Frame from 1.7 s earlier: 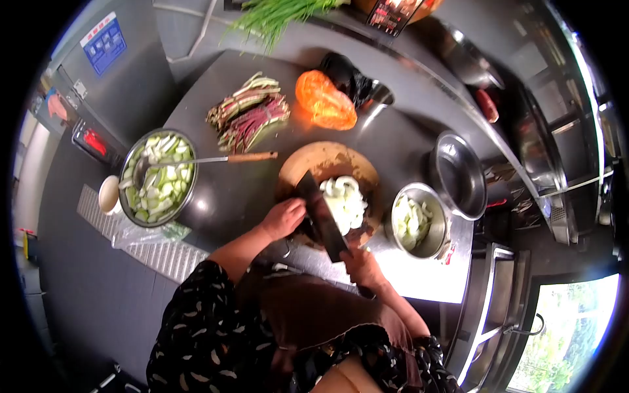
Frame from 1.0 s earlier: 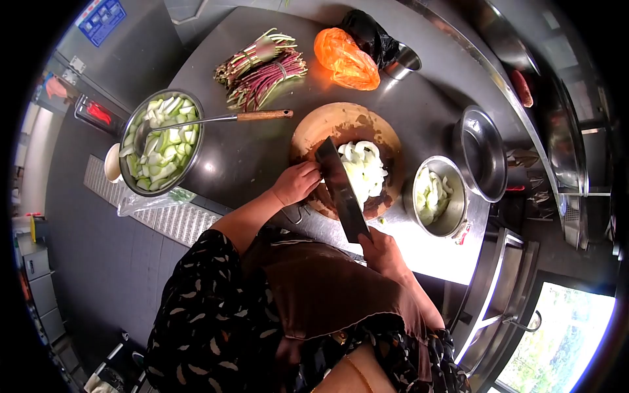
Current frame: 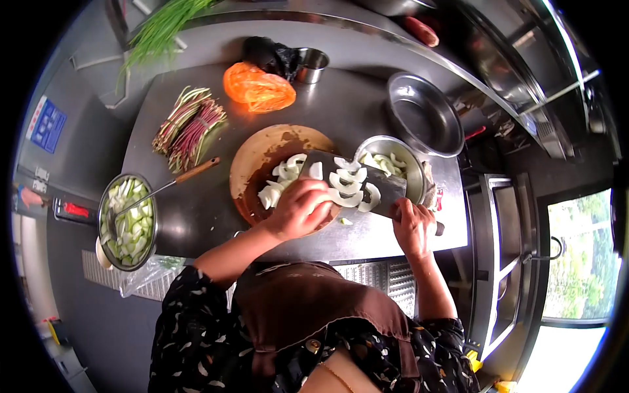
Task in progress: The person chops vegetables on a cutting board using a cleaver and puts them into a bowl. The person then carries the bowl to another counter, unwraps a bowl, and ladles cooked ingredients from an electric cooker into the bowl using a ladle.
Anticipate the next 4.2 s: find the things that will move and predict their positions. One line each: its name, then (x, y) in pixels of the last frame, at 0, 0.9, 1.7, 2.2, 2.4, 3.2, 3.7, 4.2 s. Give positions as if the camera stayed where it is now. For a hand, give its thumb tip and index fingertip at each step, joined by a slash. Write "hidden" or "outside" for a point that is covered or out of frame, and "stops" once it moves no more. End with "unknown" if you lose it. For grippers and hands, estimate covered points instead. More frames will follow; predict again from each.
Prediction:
cleaver with wooden handle: (358, 185) (435, 210) (334, 197) (339, 197) (335, 196) (323, 215) (419, 208) (384, 198)
pile of sliced onion: (319, 182) (311, 191) (302, 187) (302, 178) (298, 176) (311, 174) (409, 167) (413, 173)
left hand: (327, 204)/(328, 198) (338, 151)/(335, 139) (313, 214)/(295, 177) (316, 202)/(306, 166) (309, 199)/(304, 174) (328, 198)/(318, 173) (397, 188)/(395, 167) (260, 172)/(253, 161)
right hand: (397, 209)/(400, 207) (447, 260)/(448, 250) (360, 233)/(356, 221) (358, 227)/(361, 235) (353, 226)/(356, 234) (342, 238)/(345, 247) (427, 246)/(425, 251) (402, 242)/(400, 244)

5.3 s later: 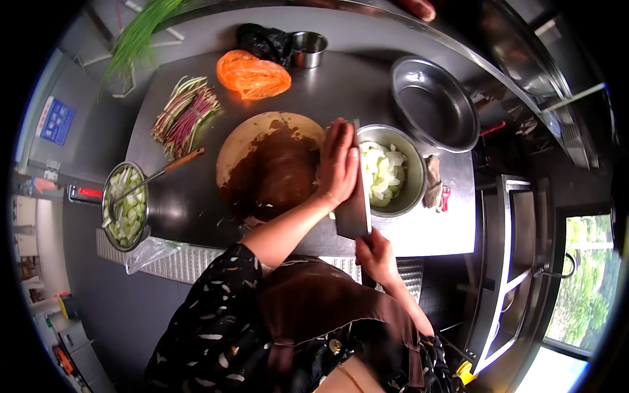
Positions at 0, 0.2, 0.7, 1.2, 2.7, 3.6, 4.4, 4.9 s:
cleaver with wooden handle: (356, 192) (411, 182) (427, 195) (460, 225) (286, 178) stops
pile of sliced onion: (383, 172) (383, 172) (383, 172) (383, 172) (383, 172) (383, 172) (404, 230) (227, 348)
steel bowl of onion slices: (386, 170) (386, 170) (386, 170) (386, 170) (386, 170) (386, 170) (391, 206) (239, 335)
left hand: (354, 151)/(348, 127) (388, 161)/(390, 144) (415, 215)/(428, 193) (334, 228)/(334, 223) (255, 199)/(258, 195) (380, 219)/(373, 225) (364, 254)/(365, 243) (255, 370)/(254, 362)
right hand: (356, 241)/(360, 242) (403, 238)/(402, 240) (423, 245)/(420, 247) (444, 270)/(441, 269) (312, 223)/(309, 209) (429, 335)/(426, 331) (463, 275)/(467, 261) (253, 340)/(221, 333)

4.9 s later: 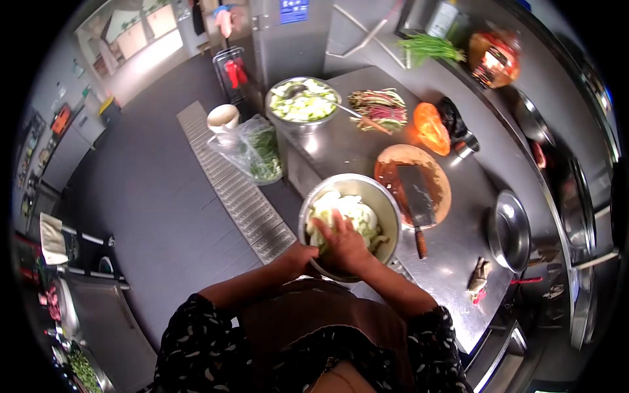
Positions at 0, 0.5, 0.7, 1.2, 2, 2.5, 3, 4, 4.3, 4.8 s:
pile of sliced onion: (344, 219) (242, 218) (250, 207) (337, 173) (342, 148) (318, 121) hidden hidden hidden hidden
steel bowl of onion slices: (350, 226) (248, 212) (252, 200) (343, 170) (344, 146) (309, 101) (309, 101) hidden hidden hidden
steel bowl of green gourd slices: (304, 102) (304, 102) (304, 102) (304, 102) (289, 97) (237, 100) (140, 121) (87, 204) (80, 199) (98, 212)
long steel ladle with wooden handle: (341, 107) (341, 107) (341, 107) (341, 107) (341, 107) (269, 76) (192, 145) (149, 203) stops
left hand: (328, 262)/(326, 259) (240, 250)/(238, 249) (241, 239)/(238, 236) (298, 143)/(304, 155) (278, 115)/(282, 116) (222, 124)/(223, 125) (130, 148)/(130, 149) (91, 213)/(91, 213) (82, 207)/(82, 207) (95, 211)/(97, 213)
right hand: (322, 254)/(318, 220) (251, 218)/(245, 203) (251, 194)/(250, 190) (360, 196)/(357, 193) (370, 152)/(367, 154) (275, 75)/(264, 61) (152, 83)/(149, 83) (119, 150)/(122, 151) (110, 155)/(113, 155) (112, 173)/(114, 172)

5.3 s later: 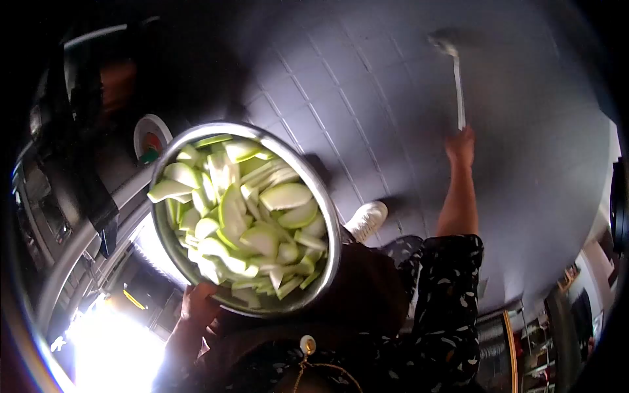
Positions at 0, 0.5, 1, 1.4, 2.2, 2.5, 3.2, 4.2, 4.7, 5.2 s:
steel bowl of green gourd slices: (246, 218) (238, 234) outside hidden hidden hidden hidden hidden hidden hidden
long steel ladle with wooden handle: (459, 93) (456, 143) (446, 274) (501, 77) hidden hidden hidden hidden hidden hidden
left hand: (214, 294)/(216, 282) (217, 286)/(223, 278) outside unknown
right hand: (452, 135)/(464, 127) (443, 186)/(445, 189) (443, 391)/(440, 391) unknown

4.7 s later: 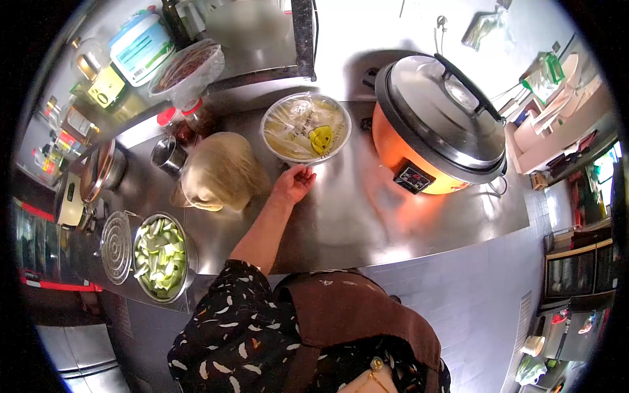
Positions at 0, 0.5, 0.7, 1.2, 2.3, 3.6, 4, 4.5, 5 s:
long steel ladle with wooden handle: hidden (381, 301) (380, 305) (388, 306) (451, 311) (320, 231) (271, 219) (254, 194) (354, 210)
clear plastic cover with yellow smiley: (306, 127) (306, 126) (306, 122) (284, 104) (277, 111) stops
left hand: (299, 166)/(299, 170) (294, 162)/(297, 162) (276, 143)/(281, 143) (237, 96)/(241, 93) (327, 162)/(331, 160) (249, 178)/(247, 163) (196, 157)/(210, 151) (199, 155)/(217, 151) (269, 167)/(263, 160)
right hand: (421, 333)/(419, 339) (409, 341)/(407, 347) (410, 344)/(407, 351) (408, 340)/(405, 347) (418, 327)/(415, 333) (330, 284)/(341, 287) (298, 261)/(303, 268) (279, 239)/(293, 237) (355, 273)/(365, 276)

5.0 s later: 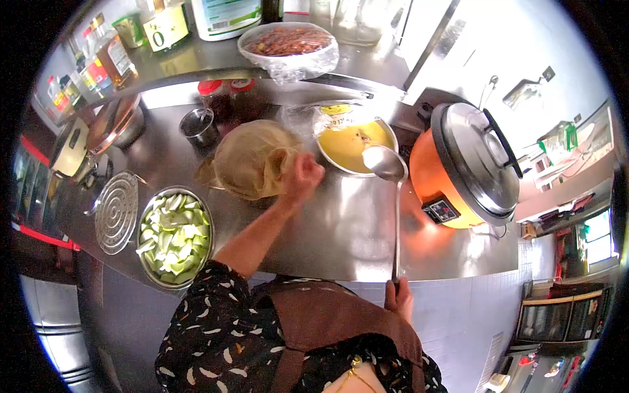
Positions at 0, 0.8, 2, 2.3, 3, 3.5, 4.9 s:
long steel ladle with wooden handle: (397, 228) (417, 234) (447, 262) (431, 225) (398, 218) (307, 266) (53, 243)
steel bowl of yellow broth: (357, 143) (362, 204) (391, 240) (389, 239) (356, 261) (264, 336) (64, 285)
clear plastic cover with yellow smiley: (326, 117) (336, 147) (391, 182) (380, 188) (380, 188) (380, 188) hidden
left hand: (326, 170)/(318, 162) (338, 227)/(331, 224) (410, 178)/(413, 167) (319, 228)/(309, 225) (317, 285)/(316, 282) (238, 354)/(239, 348) (65, 307)/(66, 305)
right hand: (389, 285)/(395, 288) (407, 292)/(409, 297) (420, 304)/(422, 308) (422, 270)/(423, 273) (403, 264)/(403, 263) (323, 324)/(325, 321) (65, 268)/(66, 265)

